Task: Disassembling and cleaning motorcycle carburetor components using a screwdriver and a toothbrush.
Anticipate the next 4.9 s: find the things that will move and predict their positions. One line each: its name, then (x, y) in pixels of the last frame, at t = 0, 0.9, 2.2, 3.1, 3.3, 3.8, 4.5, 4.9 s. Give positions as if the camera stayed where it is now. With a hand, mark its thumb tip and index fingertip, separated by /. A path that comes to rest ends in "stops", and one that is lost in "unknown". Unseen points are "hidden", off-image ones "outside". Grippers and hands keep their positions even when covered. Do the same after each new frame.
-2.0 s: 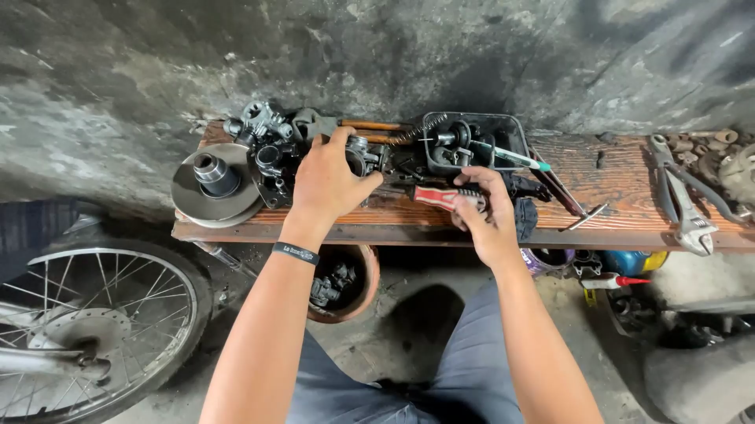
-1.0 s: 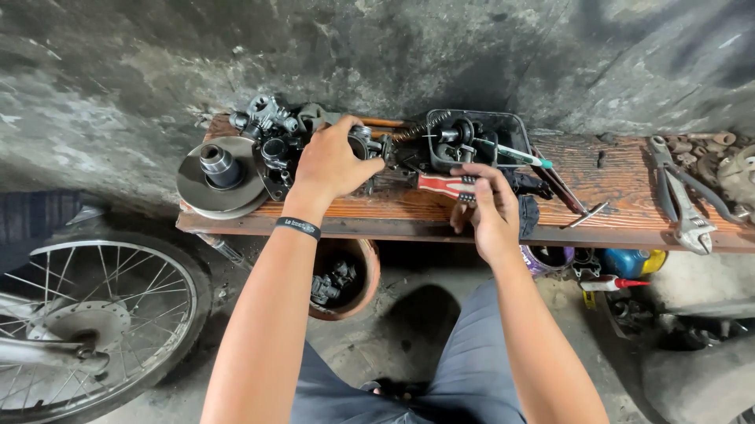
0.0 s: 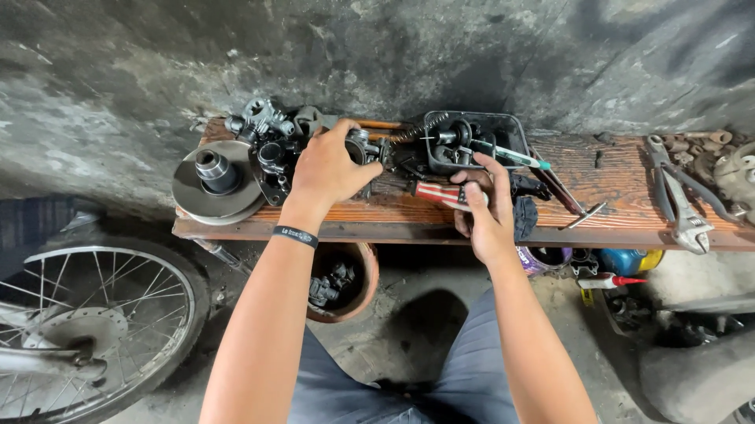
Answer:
right hand: (475, 183)/(481, 157) (449, 201)/(469, 167) (450, 202)/(472, 167) (445, 209)/(460, 173) (464, 186)/(454, 176) (457, 195)/(472, 165) (457, 208)/(474, 171) (450, 208)/(471, 168)

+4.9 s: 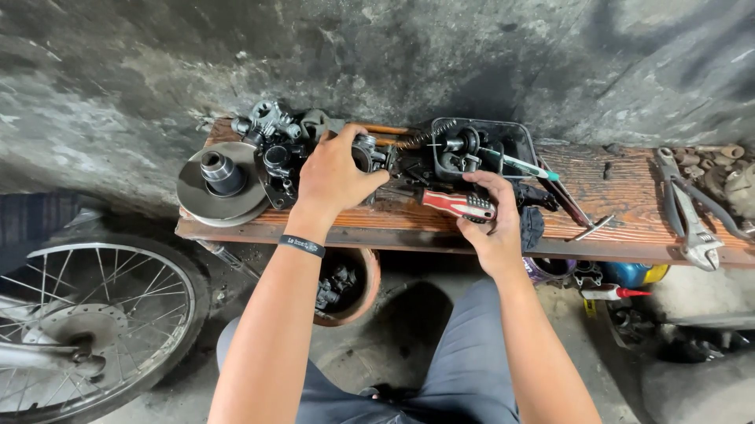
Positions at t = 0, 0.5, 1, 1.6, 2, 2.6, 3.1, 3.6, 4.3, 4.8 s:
screwdriver with stars-and-stripes handle: (445, 201) (446, 204) (452, 201) (459, 202) (473, 210) (468, 206) (472, 210) stops
right hand: (459, 216)/(480, 176) (474, 196)/(476, 178) (459, 213)/(475, 181) (478, 199)/(481, 191) (482, 221)/(498, 204) (475, 213)/(475, 207) (418, 224)/(418, 215) (380, 188)/(380, 193) (392, 196)/(393, 192) (412, 171)/(404, 164)

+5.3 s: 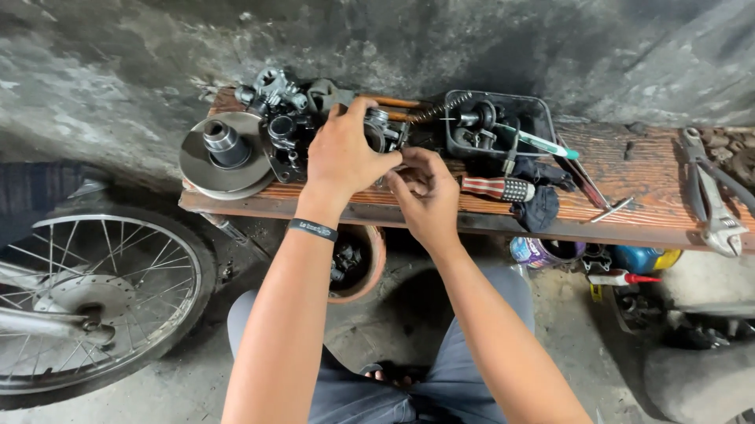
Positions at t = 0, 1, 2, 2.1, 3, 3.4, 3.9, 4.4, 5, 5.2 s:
silver carburetor body: (379, 132) (378, 132) (366, 153) stops
small metal carburetor cover: (399, 163) (404, 160) (433, 177) (433, 178) (430, 187) (422, 192) (415, 193) (416, 193) (419, 192) (430, 177)
left hand: (400, 155)/(373, 111) (397, 132)/(371, 111) (391, 168)/(335, 130) (397, 191)/(356, 164) (413, 206)/(421, 189) (404, 196)/(407, 190) (402, 198)/(403, 196) (410, 199)/(405, 192) (394, 185)/(345, 146) (387, 171)/(341, 131)
right hand: (390, 172)/(402, 155) (396, 169)/(408, 160) (426, 187)/(441, 180) (427, 186)/(440, 180) (426, 198)/(438, 191) (418, 202)/(429, 192) (416, 205)/(424, 194) (419, 200)/(420, 187) (430, 195)/(430, 182) (442, 185)/(445, 172)

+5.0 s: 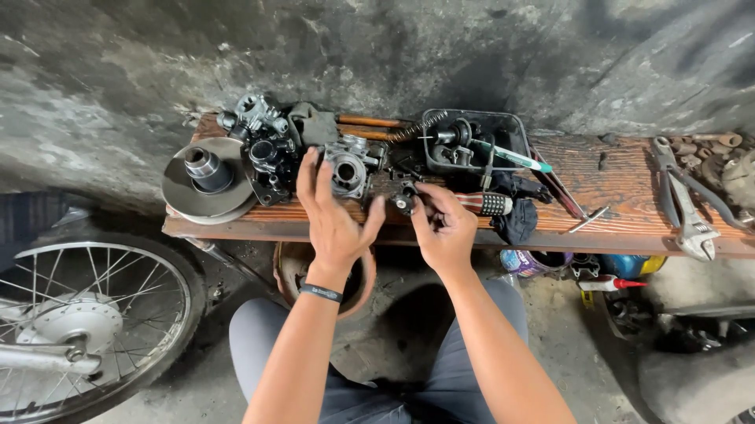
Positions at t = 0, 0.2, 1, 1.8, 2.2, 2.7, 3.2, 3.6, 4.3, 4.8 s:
silver carburetor body: (348, 168) (349, 167) (350, 166) (350, 165) (357, 159) (363, 167) (371, 171) stops
small metal carburetor cover: (405, 199) (415, 184) (380, 121) (377, 128) stops
left hand: (380, 194)/(329, 160) (373, 181)/(326, 146) (365, 185)/(333, 151) (357, 180)/(335, 146) (347, 182)/(347, 158) (391, 178)/(371, 145) (377, 191)/(347, 176) (370, 192)/(342, 159) (386, 198)/(350, 149) (392, 195)/(349, 147)
right hand: (417, 201)/(415, 189) (427, 191)/(429, 179) (397, 112)/(395, 111) (444, 140)/(434, 134) (506, 182)/(497, 177) (487, 194)/(479, 193) (492, 191)/(485, 191) (498, 181)/(499, 192) (500, 185)/(492, 211) (494, 179)/(479, 194)

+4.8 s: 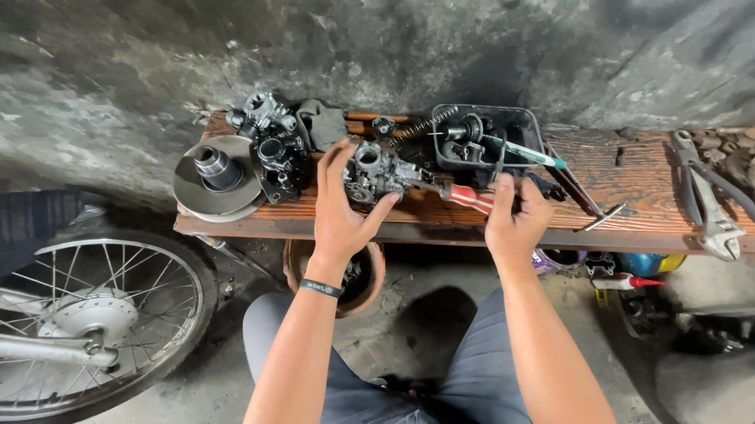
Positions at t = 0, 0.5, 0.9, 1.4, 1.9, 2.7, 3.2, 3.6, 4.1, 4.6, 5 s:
screwdriver with stars-and-stripes handle: (468, 198) (519, 187) (477, 195) (471, 193) (470, 190) (467, 191) (467, 192) (467, 192) (470, 196) (474, 186) (474, 187)
left hand: (400, 193)/(355, 144) (399, 193)/(365, 146) (396, 195)/(364, 160) stops
right hand: (506, 176)/(490, 191) (565, 160)/(535, 176) (508, 167)/(501, 183) (508, 172)/(497, 185) (510, 172)/(497, 185) (507, 173)/(495, 183) (491, 177)/(499, 185) (516, 176)/(490, 184) (466, 213)/(492, 181) (486, 197)/(511, 172) (494, 199)/(510, 167)

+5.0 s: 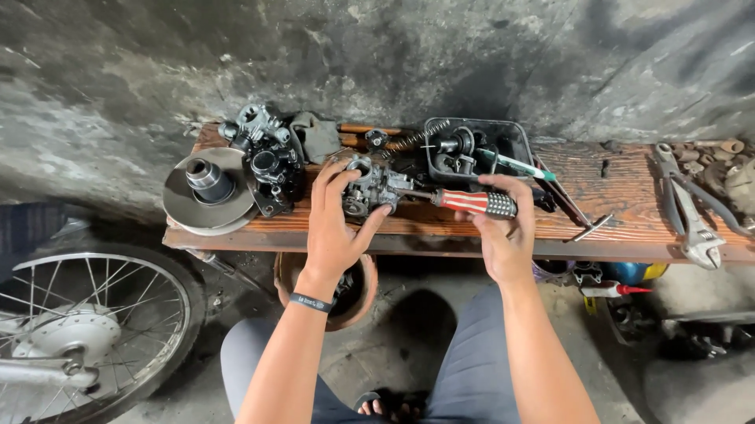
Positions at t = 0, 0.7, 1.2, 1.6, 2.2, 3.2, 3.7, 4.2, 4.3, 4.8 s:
left hand: (388, 208)/(358, 174) (388, 208)/(358, 175) (390, 207)/(359, 175) (390, 207)/(358, 175) (400, 216)/(357, 174) (403, 213)/(361, 177) (398, 211)/(354, 175) (396, 211)/(388, 172) (394, 213)/(388, 186) (400, 205)/(392, 185)
right hand: (482, 213)/(497, 182) (472, 214)/(501, 181) (477, 207)/(497, 183) (503, 202)/(505, 177) (490, 201)/(515, 178) (498, 198)/(501, 175) (489, 184)/(491, 161) (473, 203)/(495, 156) (517, 171)/(493, 161) (493, 195)/(503, 166)

